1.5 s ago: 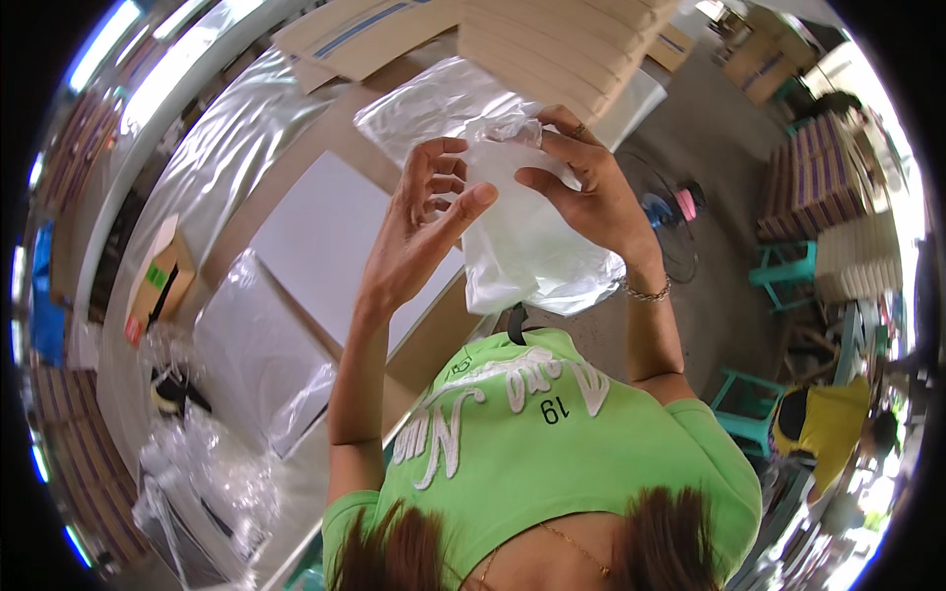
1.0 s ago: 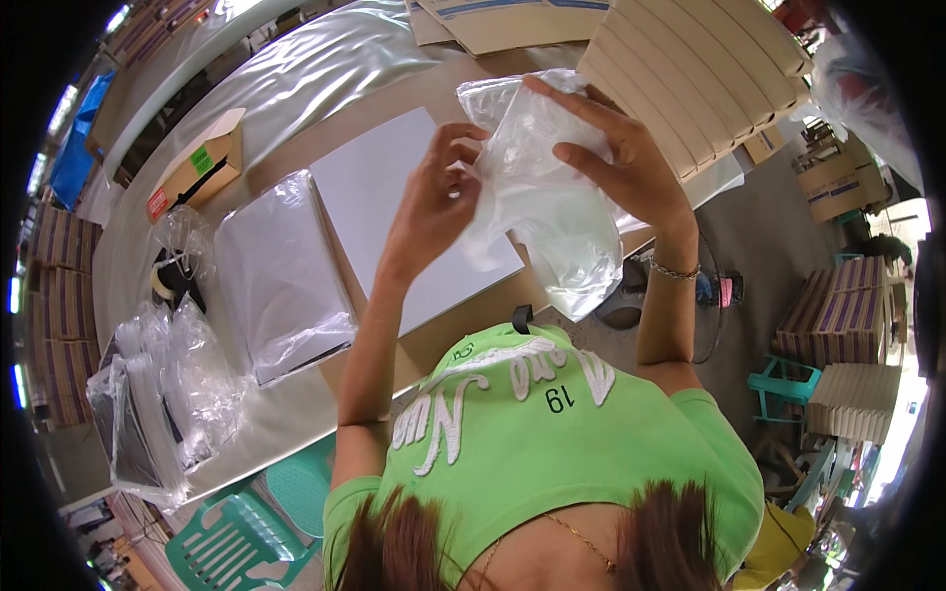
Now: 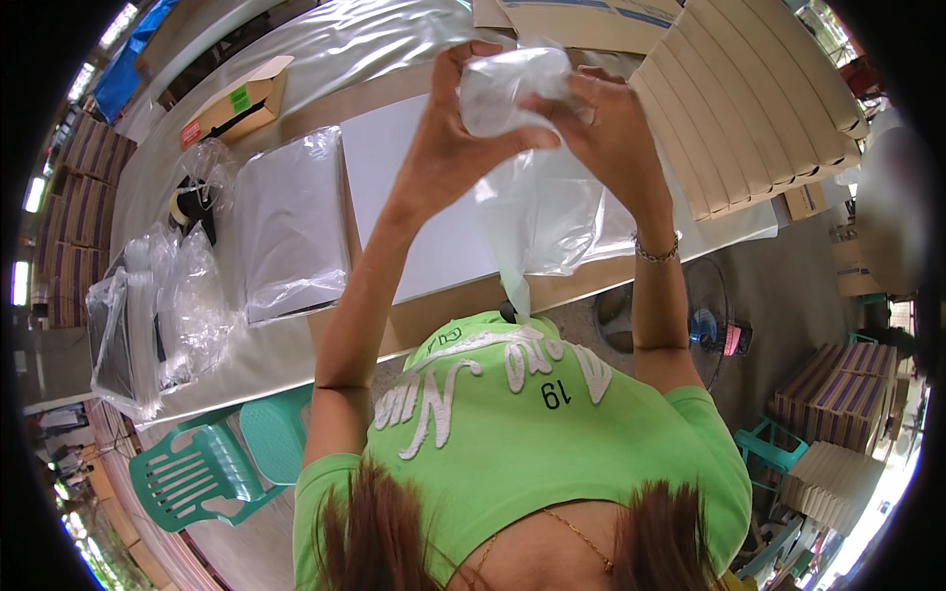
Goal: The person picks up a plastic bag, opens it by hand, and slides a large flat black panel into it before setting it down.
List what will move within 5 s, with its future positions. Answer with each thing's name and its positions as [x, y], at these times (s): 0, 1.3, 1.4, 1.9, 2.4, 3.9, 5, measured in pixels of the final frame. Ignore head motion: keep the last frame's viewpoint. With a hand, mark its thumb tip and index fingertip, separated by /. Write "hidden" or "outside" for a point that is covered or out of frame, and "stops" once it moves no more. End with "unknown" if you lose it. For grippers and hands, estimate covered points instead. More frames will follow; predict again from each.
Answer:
clear plastic bag: [520, 148] [509, 226] [506, 225] [493, 215] [490, 216] [474, 230] [475, 229]
left hand: [551, 136]/[508, 68] [401, 243]/[420, 253] [399, 239]/[423, 255] [427, 242]/[441, 250] [428, 241]/[439, 241] [400, 237]/[413, 239] [441, 247]/[439, 240]
right hand: [533, 109]/[553, 87] [608, 184]/[621, 180] [608, 189]/[636, 184] [467, 221]/[473, 198] [437, 253]/[443, 216] [487, 222]/[487, 212] [452, 250]/[440, 224]

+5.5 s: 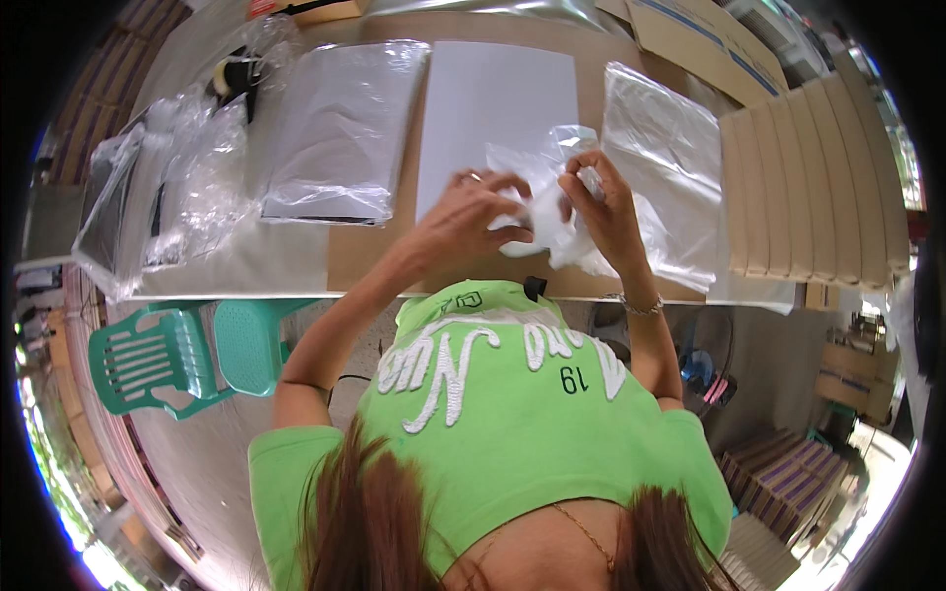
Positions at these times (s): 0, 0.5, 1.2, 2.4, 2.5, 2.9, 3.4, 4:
clear plastic bag: [544, 207] [617, 251] [594, 246] [502, 190] [521, 190] [535, 223] [490, 266] [499, 262]
clear plastic bag: hidden hidden hidden [594, 314] [592, 311] [615, 299] [565, 313] [573, 309]
left hand: [529, 226]/[527, 202] [519, 214]/[543, 229] [474, 220]/[492, 212] [395, 130]/[417, 112] [394, 131]/[416, 115] [434, 215]/[434, 197] [396, 269]/[407, 223] [399, 276]/[412, 220]
right hand: [562, 179]/[569, 176] [730, 247]/[707, 237] [669, 238]/[650, 231] [630, 253]/[587, 250] [644, 258]/[601, 252] [641, 241]/[630, 238] [584, 266]/[590, 240] [599, 275]/[594, 233]

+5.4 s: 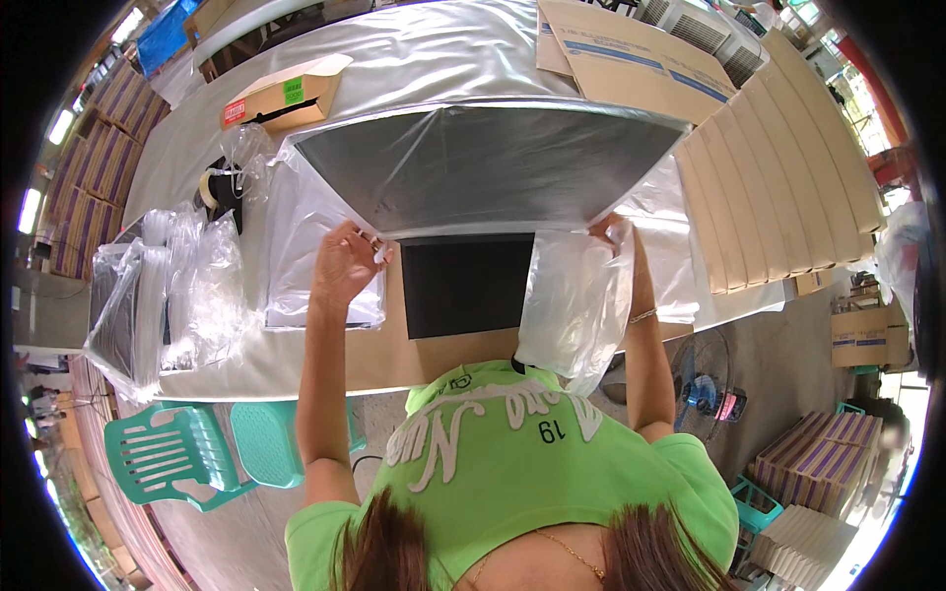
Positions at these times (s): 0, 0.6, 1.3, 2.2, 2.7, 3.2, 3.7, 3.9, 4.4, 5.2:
clear plastic bag: [485, 165] [475, 347] [481, 340] [360, 175] [325, 237] [334, 244] stops
clear plastic bag: [573, 307] [583, 275] hidden [520, 334] [554, 344] [533, 322] [529, 321] [523, 323] [526, 322] [533, 327]
flat black-and-white panel: [485, 165] [475, 339] [481, 335] [360, 174] [323, 238] [332, 244] stops
left hand: [357, 222]/[370, 214] [390, 248]/[396, 238] [407, 262]/[403, 240] [310, 276]/[311, 268] [265, 303]/[263, 296] [459, 247]/[442, 213] [499, 272]/[507, 266] [502, 283]/[513, 265] [521, 309]/[508, 294] [516, 308]/[498, 273]
right hand: [613, 222]/[594, 221] [557, 242]/[550, 239] [569, 265]/[563, 245] [465, 268]/[467, 266] [530, 266]/[529, 266] [559, 229]/[515, 199] [559, 244]/[512, 201] [567, 252]/[508, 201] [533, 268]/[534, 202] [548, 268]/[589, 186]

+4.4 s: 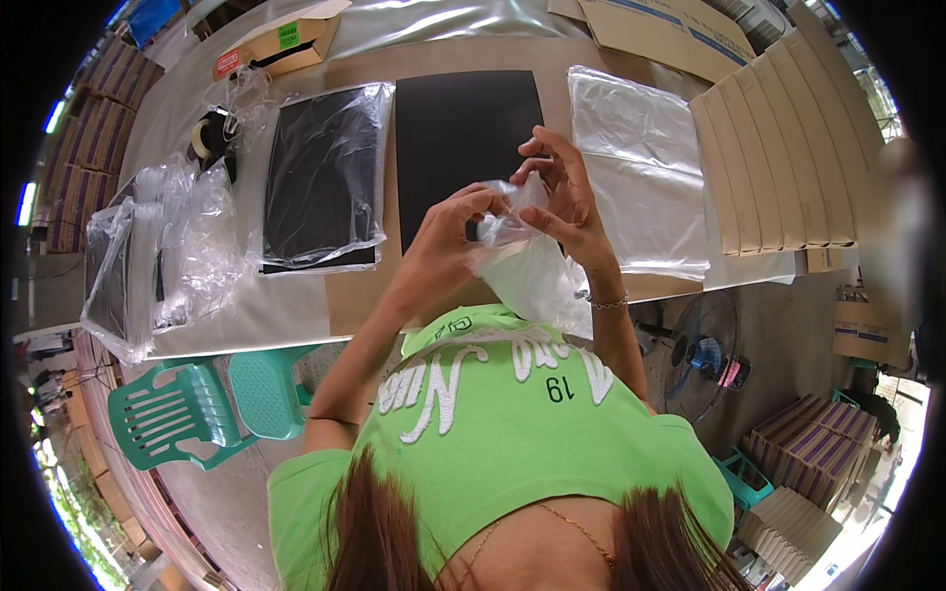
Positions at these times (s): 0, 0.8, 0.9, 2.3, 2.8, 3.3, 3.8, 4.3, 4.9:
clear plastic bag: [529, 259] [538, 264] [532, 269] [521, 254] [523, 250] [539, 266] [524, 291] [509, 255] [502, 216]
clear plastic bag: hidden hidden hidden hidden hidden [656, 266] [589, 317] [561, 314] [592, 323]
left hand: [524, 245]/[511, 228] [519, 243]/[501, 205] [527, 248]/[516, 218] [484, 248]/[477, 238] [482, 242]/[488, 245] [479, 237]/[483, 240] [517, 253]/[516, 250] [489, 245]/[489, 217] [377, 191]/[401, 181]
right hand: [539, 200]/[542, 130] [556, 201]/[603, 118] [543, 204]/[587, 118] [546, 214]/[545, 209] [596, 213]/[595, 198] [741, 242]/[733, 247] [524, 260]/[518, 231] [514, 212]/[520, 218] [634, 213]/[595, 204]

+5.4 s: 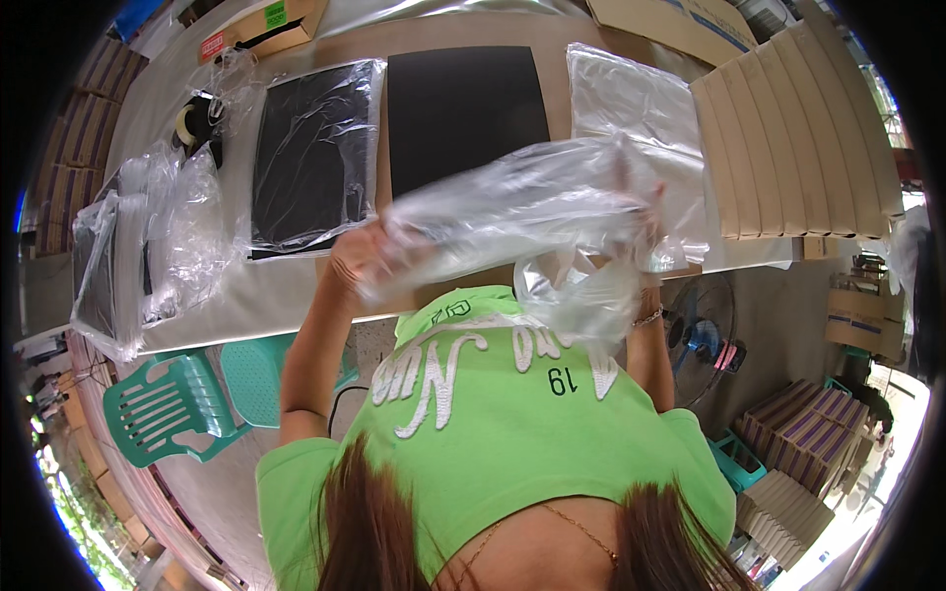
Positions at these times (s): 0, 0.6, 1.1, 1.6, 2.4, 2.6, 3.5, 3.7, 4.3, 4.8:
clear plastic bag: [510, 210] [489, 262] [488, 265] [484, 257] [493, 259] [496, 245] [516, 148] [557, 99] [496, 141] [501, 335]
clear plastic bag: [579, 295] [581, 308] [560, 305] [559, 311] [577, 299] [597, 291] [631, 285] [659, 267] [602, 279] [630, 266]
flat black-and-white panel: [467, 126] [467, 126] [477, 154] [470, 149] [480, 163] [493, 170] [500, 154] [537, 117] [496, 154] [501, 335]
left hand: [353, 235]/[414, 209] [399, 260]/[393, 257] [395, 300]/[400, 234] [398, 286]/[396, 231] [370, 272]/[377, 224] [327, 224]/[327, 186] [182, 227]/[196, 101] [217, 146]/[276, 74] [357, 142]/[380, 110] [397, 203]/[398, 186]
right hand: [667, 218]/[610, 197] [580, 264]/[592, 260] [582, 270]/[574, 225] [575, 278]/[558, 236] [612, 245]/[609, 215] [673, 216]/[667, 191] [797, 211]/[792, 163] [794, 196]/[780, 150] [669, 207]/[667, 178] [586, 213]/[583, 203]

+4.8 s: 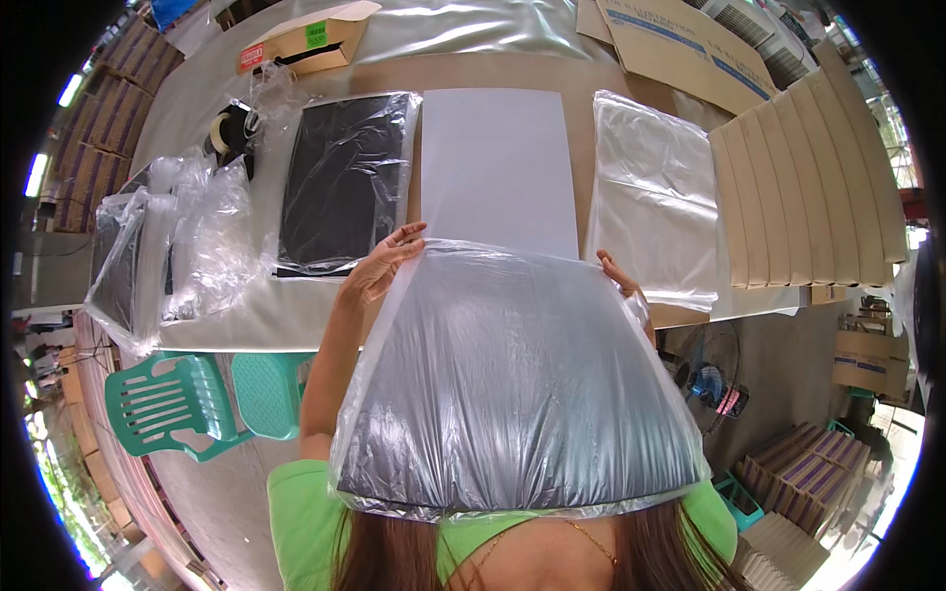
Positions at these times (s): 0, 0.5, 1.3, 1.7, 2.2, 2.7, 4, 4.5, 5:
clear plastic bag: [514, 377] [505, 375] [489, 127] [346, 175] [350, 185] [355, 197] stops
clear plastic bag: [639, 310] [615, 315] [572, 324] [580, 327] [586, 328] [587, 337] [552, 287] [552, 301] [546, 315]
flat black-and-white panel: [514, 377] [505, 375] [489, 127] [346, 175] [350, 185] [355, 197] stops
left hand: [419, 244]/[420, 227] [418, 226]/[414, 211] [392, 225]/[398, 225] [282, 241]/[284, 229] [283, 236]/[270, 225] [486, 285]/[490, 257] [513, 232]/[525, 246] [530, 269]/[532, 267] [525, 268]/[531, 268]
right hand: [598, 259]/[595, 249] [591, 239]/[589, 232] [559, 264]/[560, 261] [578, 265]/[580, 264] [576, 273]/[581, 263] [575, 265]/[576, 258] [578, 260]/[557, 205] [560, 281]/[547, 229] [537, 274]/[535, 262]

